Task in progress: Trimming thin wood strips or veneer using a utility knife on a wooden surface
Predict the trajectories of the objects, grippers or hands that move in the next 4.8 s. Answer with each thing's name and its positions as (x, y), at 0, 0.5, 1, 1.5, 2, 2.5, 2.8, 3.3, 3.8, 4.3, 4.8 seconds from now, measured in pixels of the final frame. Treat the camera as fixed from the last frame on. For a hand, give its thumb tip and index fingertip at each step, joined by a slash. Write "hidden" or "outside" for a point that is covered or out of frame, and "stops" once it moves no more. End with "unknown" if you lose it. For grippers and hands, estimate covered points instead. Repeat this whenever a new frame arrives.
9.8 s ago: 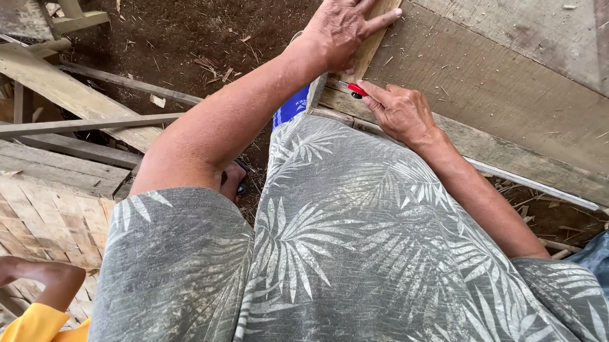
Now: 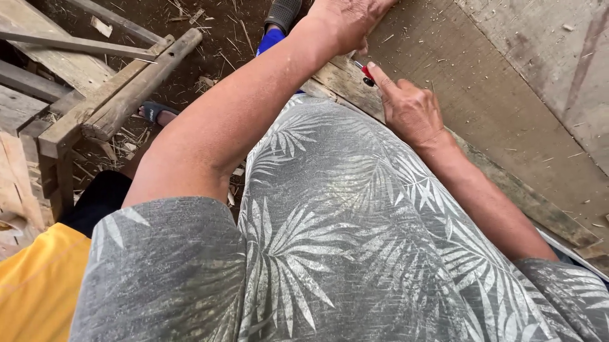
red utility knife: (365, 72) (367, 74) (405, 79) (402, 73) (394, 70) (384, 61) (382, 63) (380, 47) (385, 31) (399, 30) (396, 29)
long pale wood strip: hidden hidden (370, 27) (378, 6) outside outside (372, 14) (372, 14) (364, 2) (368, 9) (363, 9)
right hand: (383, 90)/(371, 66) (396, 96)/(372, 70) (397, 87)/(402, 83) (384, 80)/(390, 81) (377, 76)/(385, 75) (367, 64)/(376, 65) (365, 66)/(375, 67) (367, 52)/(372, 61) (357, 35)/(364, 34) (366, 38)/(372, 40) (362, 36)/(369, 41)

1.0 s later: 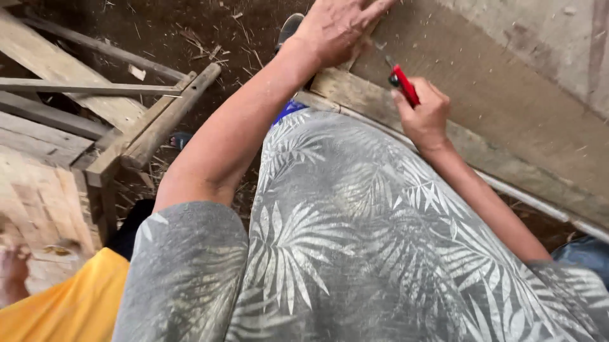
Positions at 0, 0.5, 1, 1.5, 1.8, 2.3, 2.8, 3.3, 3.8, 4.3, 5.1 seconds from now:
red utility knife: (403, 83) (400, 77) (392, 76) (380, 69) (380, 70) (375, 57) (378, 42) (390, 39) (385, 38) (385, 39) (392, 37)
long pale wood strip: (363, 40) (367, 20) (364, 12) (363, 12) (360, 28) (360, 28) (353, 19) (356, 25) (351, 25) (350, 27) (360, 44)
left hand: (371, 37)/outside (334, 52)/(335, 56) (335, 56)/(332, 54) (341, 55)/(327, 54) (332, 31)/(336, 33) (331, 34)/(344, 31) (310, 56)/(328, 35) (314, 66)/(311, 57) (320, 68)/(316, 72) (313, 65)/(316, 66) (359, 31)/(397, 4)
right hand: (396, 91)/(401, 87) (385, 86)/(390, 87) (376, 83)/(384, 82) (365, 74)/(373, 74) (364, 75)/(372, 75) (364, 63)/(369, 70) (351, 49)/(358, 47) (358, 50)/(365, 51) (354, 49)/(361, 53) (353, 49)/(360, 51) (365, 46)/(373, 47)

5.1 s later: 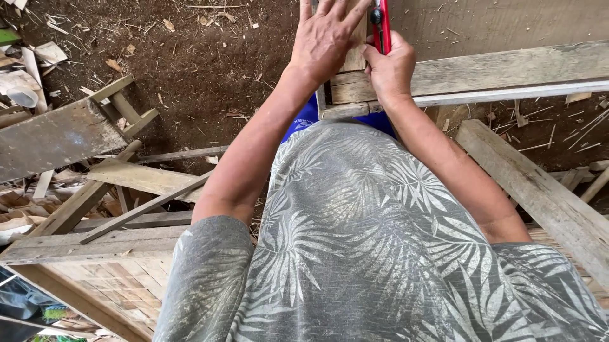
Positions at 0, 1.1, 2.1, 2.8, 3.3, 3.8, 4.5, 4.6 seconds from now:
red utility knife: (381, 24) (363, 75) (363, 76) (381, 38) (394, 30) (418, 22) (438, 84) (434, 85)
long pale wood strip: (355, 48) (349, 45) hidden (336, 39) (353, 24) (388, 16) (476, 12) (477, 14)
left hand: (349, 38)/outside (342, 55)/(359, 10) unknown
right hand: (361, 45)/(369, 42) (379, 79)/(365, 66) (378, 77)/(366, 68) (368, 61)/(373, 52) (379, 52)/(386, 50) (399, 45)/(407, 37) (430, 100)/(452, 74) (426, 100)/(449, 76)

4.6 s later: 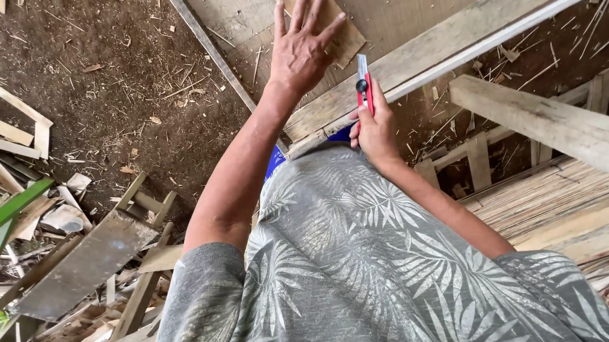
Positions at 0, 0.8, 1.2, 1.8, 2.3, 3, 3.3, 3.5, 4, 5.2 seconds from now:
red utility knife: (364, 89) (347, 93) (338, 97) (383, 32) (350, 30) (342, 26) (358, 0) outside outside (367, 5)
long pale wood strip: (341, 38) (328, 36) (333, 36) (302, 18) (302, 18) (302, 18) (302, 13) (295, 16) (298, 7) (274, 16)
left hand: (339, 53)/(346, 11) (339, 51)/(346, 11) (338, 51)/(346, 15) (304, 73)/(318, 41) (307, 81)/(272, 53) (314, 65)/(269, 47) (310, 50)/(261, 36) (314, 48)/(264, 35) (292, 26)/(253, 11) (294, 26)/(257, 7)
right hand: (363, 106)/(375, 75) (341, 109)/(360, 79) (331, 120)/(350, 87) (377, 54)/(380, 43) (355, 54)/(362, 38) (343, 52)/(359, 36) (348, 35)/(366, 22) (350, 36)/(365, 29) (367, 24)/(377, 10) (361, 37)/(366, 21)

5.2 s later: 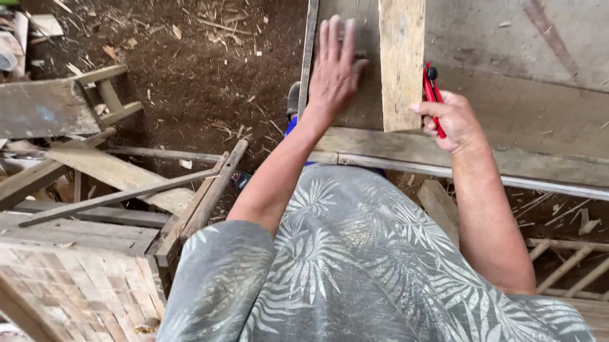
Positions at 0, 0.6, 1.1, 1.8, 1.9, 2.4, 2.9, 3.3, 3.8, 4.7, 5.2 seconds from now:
red utility knife: (433, 93) (423, 94) (414, 95) (396, 95) (387, 89) (360, 90) (359, 82) (358, 83) (355, 90) (439, 114) (462, 101)
long pale wood strip: (402, 63) (385, 63) (379, 75) (373, 9) outside outside (318, 55) (328, 32) outside outside outside
left hand: (373, 64)/(360, 29) (387, 104)/(396, 75) (300, 108)/(304, 115) (321, 92)/(318, 85) (324, 86)/(320, 72) (321, 83)/(317, 53) (325, 87)/(329, 60) (345, 24)/outside outside outside outside
right hand: (413, 111)/(424, 103) (405, 111)/(411, 101) (397, 110)/(407, 104) (374, 106)/(383, 102) (364, 106)/(375, 102) (337, 103)/(348, 100) (337, 101)/(347, 101) (338, 102)/(347, 101) (339, 105)/(344, 113) (418, 123)/(420, 120) (441, 106)/(444, 102)

